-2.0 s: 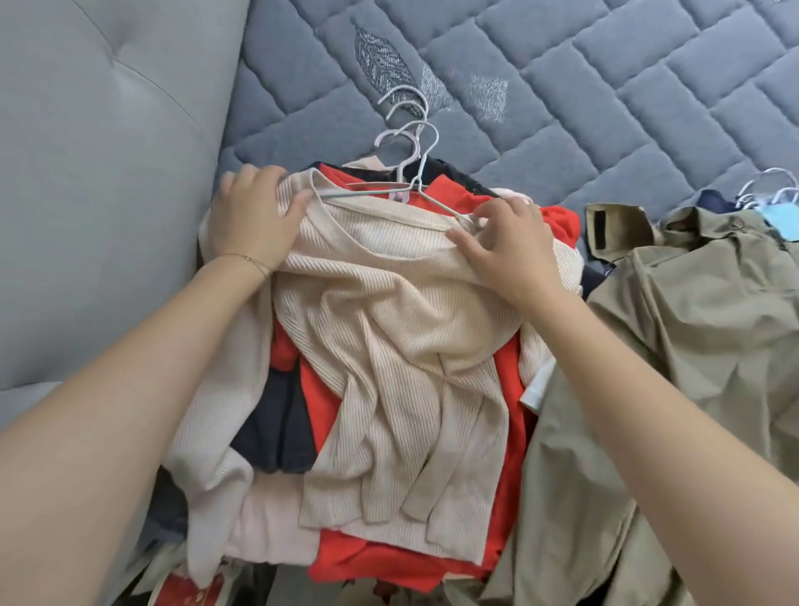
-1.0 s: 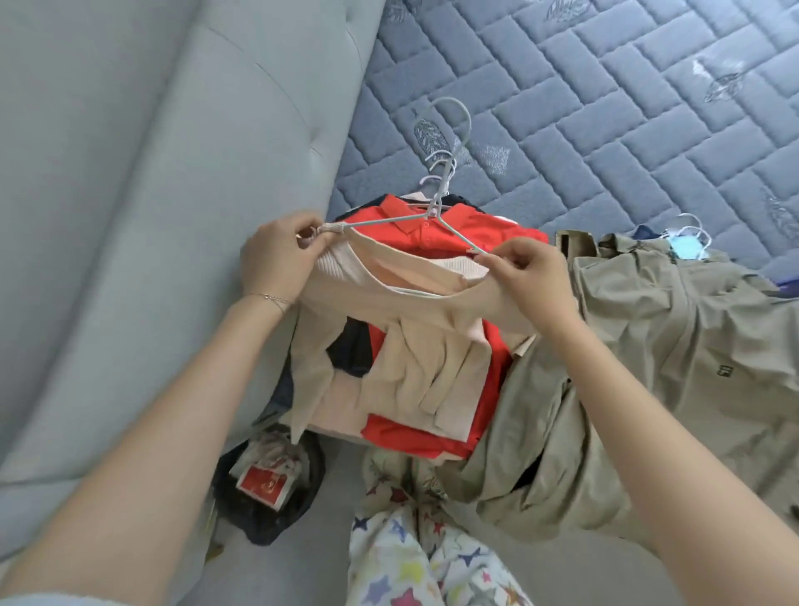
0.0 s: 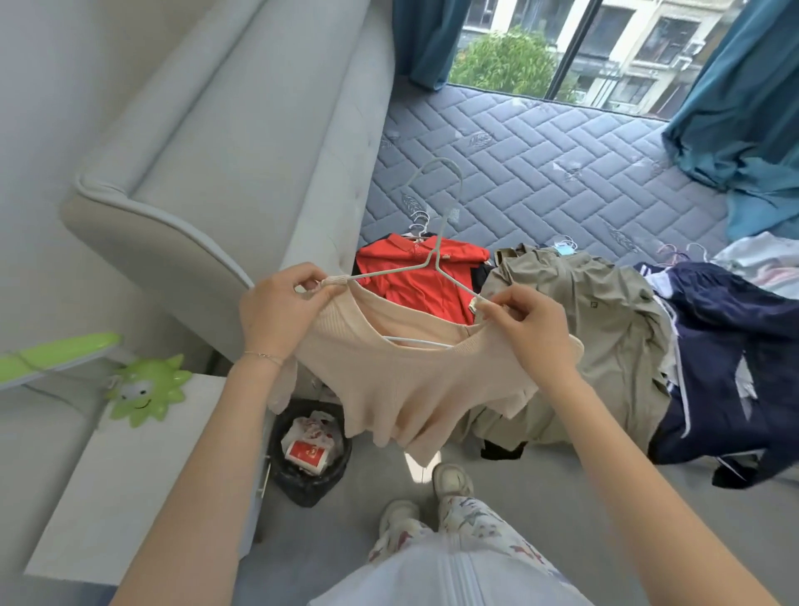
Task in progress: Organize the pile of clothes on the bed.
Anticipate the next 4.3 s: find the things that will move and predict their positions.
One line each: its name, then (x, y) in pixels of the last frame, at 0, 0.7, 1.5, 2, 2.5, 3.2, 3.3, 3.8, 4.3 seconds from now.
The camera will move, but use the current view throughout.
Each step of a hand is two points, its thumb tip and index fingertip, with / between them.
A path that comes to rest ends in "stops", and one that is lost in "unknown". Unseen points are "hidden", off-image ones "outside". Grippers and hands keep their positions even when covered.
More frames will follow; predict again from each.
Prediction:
cream ribbed sweater on hanger: (412, 381) (546, 419) (680, 350) (586, 320) (570, 335) (577, 317) stops
left hand: (343, 277)/(326, 288) (511, 316)/(493, 320) (652, 262)/(629, 272) (564, 248)/(556, 255) (544, 258)/(539, 254) (576, 295)/(565, 275) (575, 304)/(562, 281) (515, 306)/(498, 282) (427, 263)/(418, 245)
right hand: (478, 302)/(486, 315) (641, 352)/(646, 362) (755, 272)/(757, 280) (627, 254)/(630, 256) (600, 267)/(600, 263) (647, 297)/(651, 277) (649, 305)/(652, 283) (588, 314)/(587, 287) (482, 259)/(490, 241)

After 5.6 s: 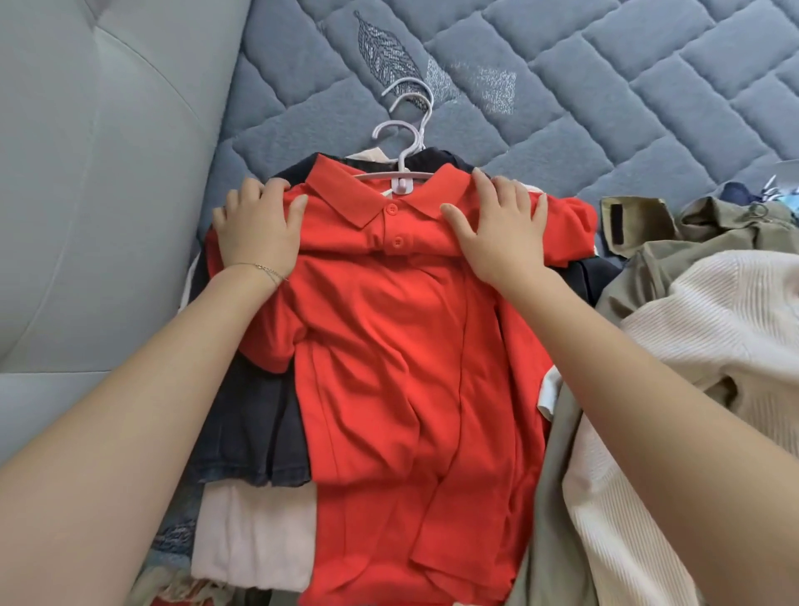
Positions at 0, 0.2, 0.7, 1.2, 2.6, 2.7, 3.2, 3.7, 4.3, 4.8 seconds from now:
red polo shirt on hanger: (406, 369) (408, 372) (398, 402) hidden hidden hidden outside outside outside outside
left hand: (300, 193)/(279, 188) (302, 196)/(277, 206) (67, 179)/(67, 222) unknown
right hand: (449, 204)/(482, 172) (455, 195)/(482, 190) (581, 129)/(599, 213) unknown

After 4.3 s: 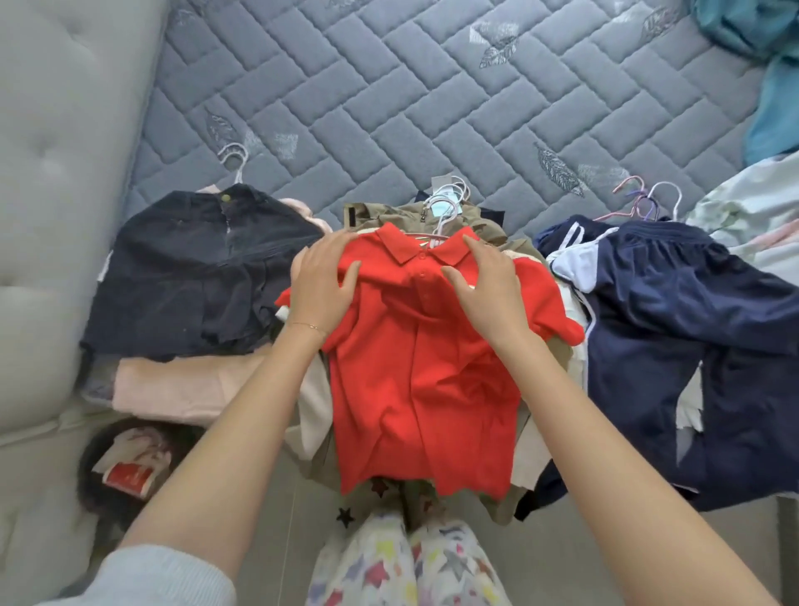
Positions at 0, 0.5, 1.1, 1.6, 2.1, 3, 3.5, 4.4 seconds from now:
black denim skirt on hanger: (200, 275) (200, 275) (200, 275) (200, 275) (200, 275) (232, 282) (209, 279) outside
left hand: (355, 265)/(350, 238) (155, 434)/(129, 372) outside outside (76, 237)/(71, 207) (174, 212)/(163, 207) (141, 221)/(137, 220) outside
right hand: (443, 273)/(462, 242) (300, 432)/(325, 351) outside outside (151, 238)/(176, 209) (245, 207)/(266, 193) (229, 194)/(243, 195) outside

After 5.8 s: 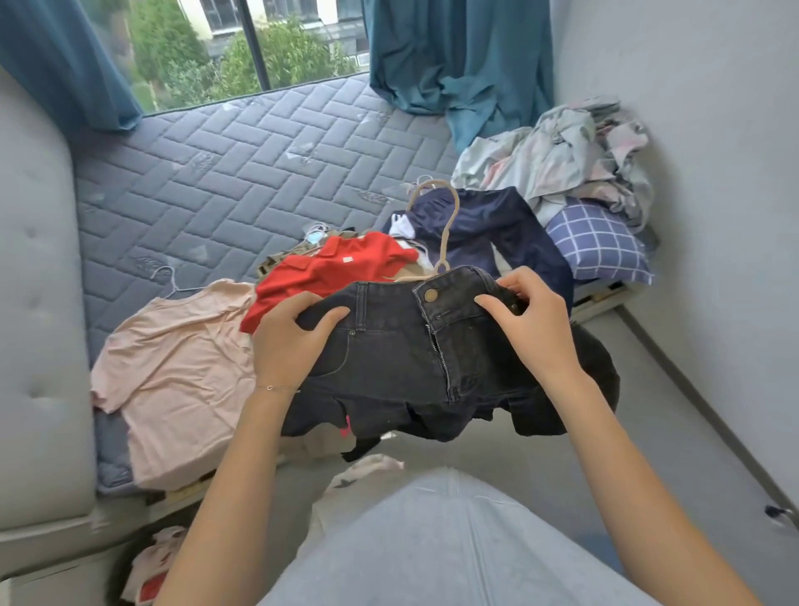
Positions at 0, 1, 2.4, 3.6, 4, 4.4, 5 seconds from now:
black denim skirt on hanger: (418, 356) (517, 235) (452, 237) (464, 232) stops
left hand: (347, 303)/(334, 310) (479, 178)/(466, 193) (431, 201)/(418, 193) (334, 463)/(289, 466) (192, 455)/(144, 456) (45, 443)/(2, 439) (4, 366)/outside
right hand: (482, 294)/(498, 293) (558, 145)/(563, 148) (471, 185)/(467, 174) (370, 367)/(337, 341) (252, 365)/(220, 340) (121, 354)/(92, 329) (102, 311)/(101, 284)

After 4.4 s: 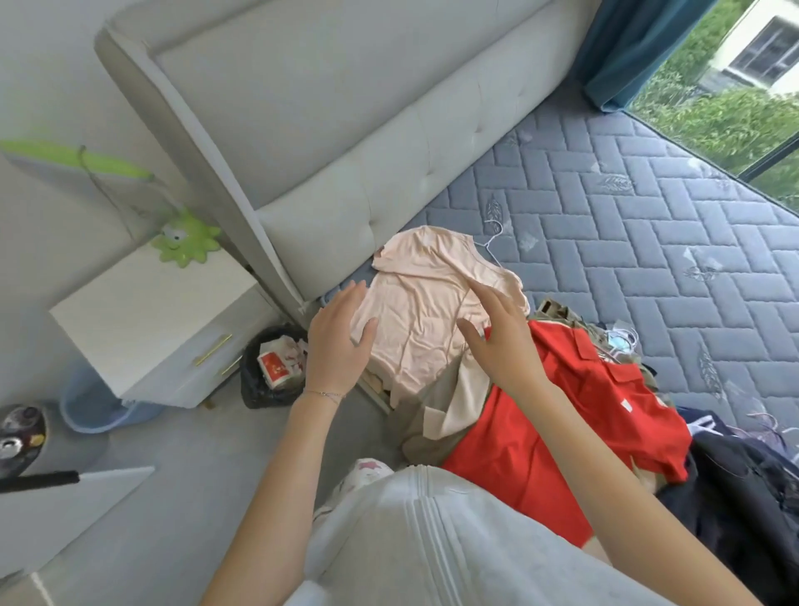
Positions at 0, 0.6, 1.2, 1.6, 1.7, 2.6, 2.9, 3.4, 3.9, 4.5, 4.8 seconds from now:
pale pink T-shirt on hanger: (424, 300) (424, 300) (424, 300) (430, 319) (431, 319) (426, 286) (411, 269) (400, 290) (491, 418) (608, 483) (608, 442)
left hand: (370, 313)/(361, 281) (398, 219)/(403, 203) (441, 254)/(445, 242) (455, 241)/(457, 235) (456, 241)/(455, 238) (419, 205)/(416, 206) (407, 160)/(402, 166) (395, 169)/(387, 173) (489, 302)/(477, 304) (630, 372)/(620, 377) (640, 332)/(633, 337)
right hand: (460, 319)/(468, 282) (472, 255)/(493, 237) (483, 279)/(494, 274) (495, 273)/(505, 268) (493, 273)/(502, 271) (487, 233)/(488, 245) (487, 207)/(486, 224) (487, 238)/(486, 259) (625, 394)/(622, 416) (796, 478)/(793, 499) (769, 404)/(765, 420)

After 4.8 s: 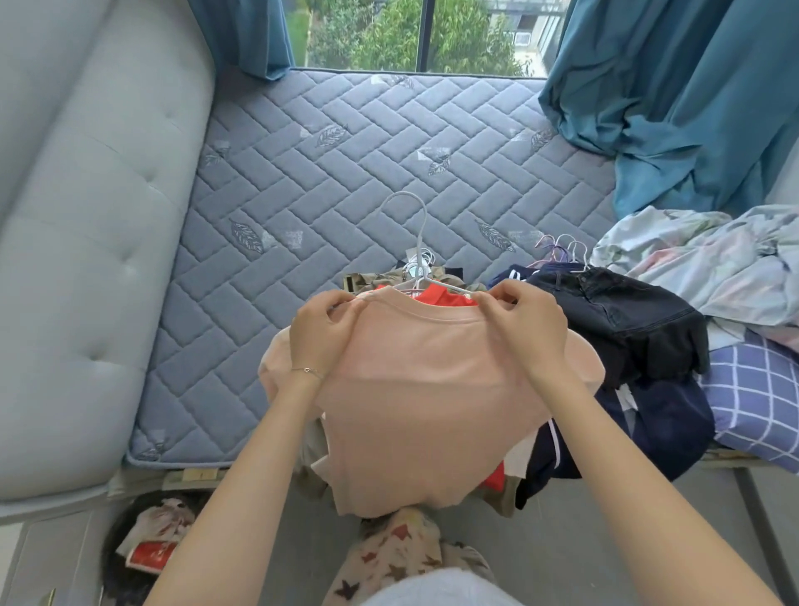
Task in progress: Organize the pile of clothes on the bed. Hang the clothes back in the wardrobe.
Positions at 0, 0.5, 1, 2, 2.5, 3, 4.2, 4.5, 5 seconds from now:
black denim skirt on hanger: (624, 325) (624, 325) (624, 325) (624, 325) (624, 325) (624, 325) (606, 332) (617, 332) (618, 343)
pale pink T-shirt on hanger: (424, 394) (414, 380) (411, 386) (397, 381) stops
navy track pants on hanger: (643, 425) (643, 425) (643, 425) (643, 425) (643, 425) (643, 425) (643, 425) (656, 406) (655, 410)
left hand: (361, 298)/(361, 305) (375, 286)/(371, 291) (374, 296)/(372, 285) (513, 332)/(496, 295) (661, 343)/(637, 310) (668, 319)/(650, 291) (608, 310)/(595, 299) (632, 302)/(612, 297) (635, 297)/(632, 314)
right hand: (473, 288)/(482, 301) (442, 283)/(446, 288) (443, 304)/(444, 292) (637, 376)/(660, 338) outside/(797, 330) (780, 327)/(771, 297) (625, 291)/(635, 299) (636, 302)/(643, 297) (651, 316)/(637, 306)

